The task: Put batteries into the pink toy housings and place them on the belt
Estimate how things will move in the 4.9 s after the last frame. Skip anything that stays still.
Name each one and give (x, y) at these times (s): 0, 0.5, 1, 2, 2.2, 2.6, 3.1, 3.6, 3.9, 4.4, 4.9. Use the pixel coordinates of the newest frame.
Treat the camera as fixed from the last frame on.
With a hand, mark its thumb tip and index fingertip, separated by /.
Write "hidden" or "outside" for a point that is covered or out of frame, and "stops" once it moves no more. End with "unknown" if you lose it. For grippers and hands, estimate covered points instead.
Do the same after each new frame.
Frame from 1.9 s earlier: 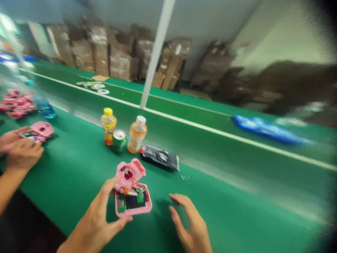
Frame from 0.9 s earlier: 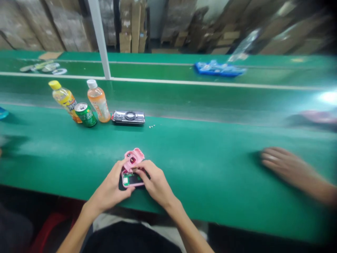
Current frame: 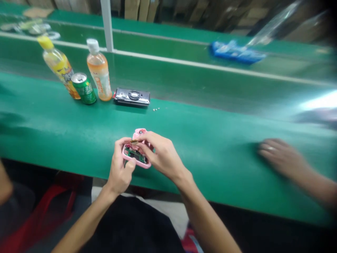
silver battery with yellow tape: (135, 143) (132, 152) (128, 155) (122, 158) (121, 156) (121, 157) (119, 149) (122, 151) (123, 153) (122, 151) (131, 160)
yellow adhesive backing paper: hidden hidden hidden (121, 158) (121, 156) (121, 158) (122, 156) (123, 159) (122, 160) (119, 189) hidden
left hand: (134, 155)/(131, 140) (137, 165)/(134, 145) (126, 160)/(129, 147) (123, 154)/(126, 149) (123, 154)/(126, 148) (123, 156)/(127, 148) (118, 148)/(120, 143) (123, 152)/(124, 145) (124, 154)/(126, 147) (123, 152)/(122, 146) (126, 164)/(130, 159)
right hand: (137, 142)/(133, 142) (142, 153)/(130, 152) (128, 160)/(124, 149) (126, 151)/(121, 154) (126, 151)/(119, 152) (124, 153)/(119, 154) (156, 180)/(149, 187) (120, 169)/(118, 171) (124, 167)/(120, 164) (133, 188)/(129, 188) outside

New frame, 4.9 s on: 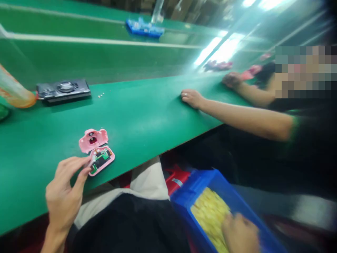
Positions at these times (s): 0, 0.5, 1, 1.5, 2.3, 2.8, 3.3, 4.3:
pink toy camera housing: (98, 152) (98, 152) (98, 152) (99, 151) (101, 154) (101, 153) (94, 155) (60, 125)
silver battery with yellow tape: (92, 160) (97, 168) (101, 162) (101, 158) (104, 157) (104, 159) (95, 161) hidden
left hand: (89, 168)/(91, 160) (102, 172)/(95, 160) (93, 164)/(97, 157) (94, 168)/(93, 152) (96, 172)/(97, 156) (98, 170)/(102, 156) (92, 171)/(83, 154) (30, 129)/(54, 118)
right hand: (222, 202)/(218, 214) (103, 166)/(93, 167) (110, 158)/(99, 161) (110, 155)/(103, 159) (108, 161)/(99, 156) (96, 114)/(107, 128) (79, 146)/(93, 139) (64, 122)/(69, 123)

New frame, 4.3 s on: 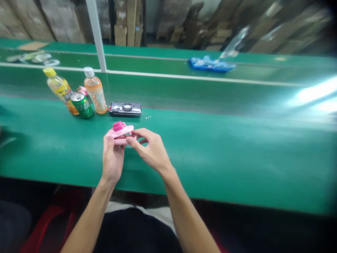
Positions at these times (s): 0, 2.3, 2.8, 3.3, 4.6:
pink toy camera housing: (121, 134) hidden hidden hidden (203, 104)
pink toy camera housing: (83, 91) (93, 100) (101, 87) (165, 93) (125, 162)
right hand: (126, 134)/(126, 134) (96, 104)/(84, 95) (101, 91)/(96, 85) (157, 101)/(152, 88) (112, 155)/(114, 157)

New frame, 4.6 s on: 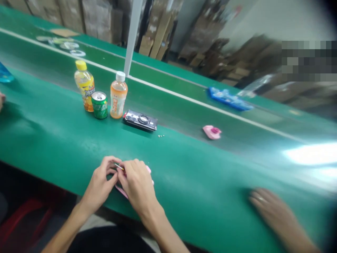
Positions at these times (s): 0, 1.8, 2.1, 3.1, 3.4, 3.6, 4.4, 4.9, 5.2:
pink toy camera housing: (132, 181) (136, 182) (136, 182) (135, 178) (134, 178) (134, 178) (133, 179) (127, 174) (127, 158)
silver battery with yellow tape: (119, 167) hidden (132, 189) (133, 186) (132, 184) (131, 184) (133, 185) (128, 177) hidden
right hand: (118, 168)/(120, 171) outside (157, 215)/(153, 204) (141, 193)/(136, 190) (139, 189)/(134, 188) (139, 190)/(132, 190) (148, 192)/(145, 186) (125, 158)/(137, 163) (135, 155)/(124, 148)

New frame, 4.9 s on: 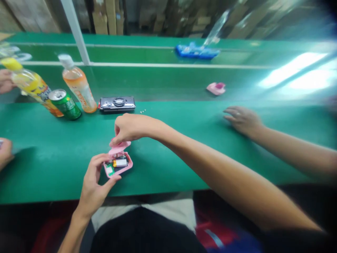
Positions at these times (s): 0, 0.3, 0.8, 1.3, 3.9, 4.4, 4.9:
pink toy camera housing: (118, 160) (107, 144) (113, 130) (126, 132) (191, 86) stops
left hand: (118, 171)/(111, 158) (87, 146)/(92, 132) (98, 127)/(106, 115) (114, 130)/(119, 125) unknown
right hand: (110, 146)/(124, 145) (109, 139)/(96, 137) (116, 111)/(117, 118) (135, 127)/(130, 135) unknown

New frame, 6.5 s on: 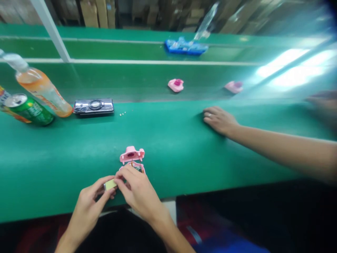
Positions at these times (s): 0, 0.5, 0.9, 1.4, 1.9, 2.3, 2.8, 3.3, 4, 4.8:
pink toy camera housing: (132, 160) (132, 160) (132, 160) (132, 160) (132, 160) (132, 160) (127, 166) (127, 165) (127, 165) (124, 172)
silver battery with yellow tape: (110, 185) (109, 186) (110, 187) (107, 182) (128, 186) (126, 186) (132, 181) (128, 175) (130, 173) (130, 176)
yellow adhesive backing paper: (110, 185) (111, 186) (111, 186) outside hidden hidden hidden hidden hidden hidden
left hand: (114, 187)/(116, 178) (112, 187)/(115, 177) (113, 189)/(115, 177) (109, 184)/(101, 168) (127, 189)/(127, 170) (128, 188)/(127, 171) (119, 176)/(124, 172) (118, 176)/(123, 174) (121, 184)/(126, 172) (122, 186)/(127, 175)
right hand: (116, 179)/(115, 182) (116, 197)/(112, 200) (115, 184)/(114, 188) (225, 251)/(219, 251) (215, 221)/(210, 209) (132, 191)/(127, 188) (143, 184)/(133, 182) (136, 178)/(128, 175) (134, 179)/(129, 171) (109, 156)/(129, 155)

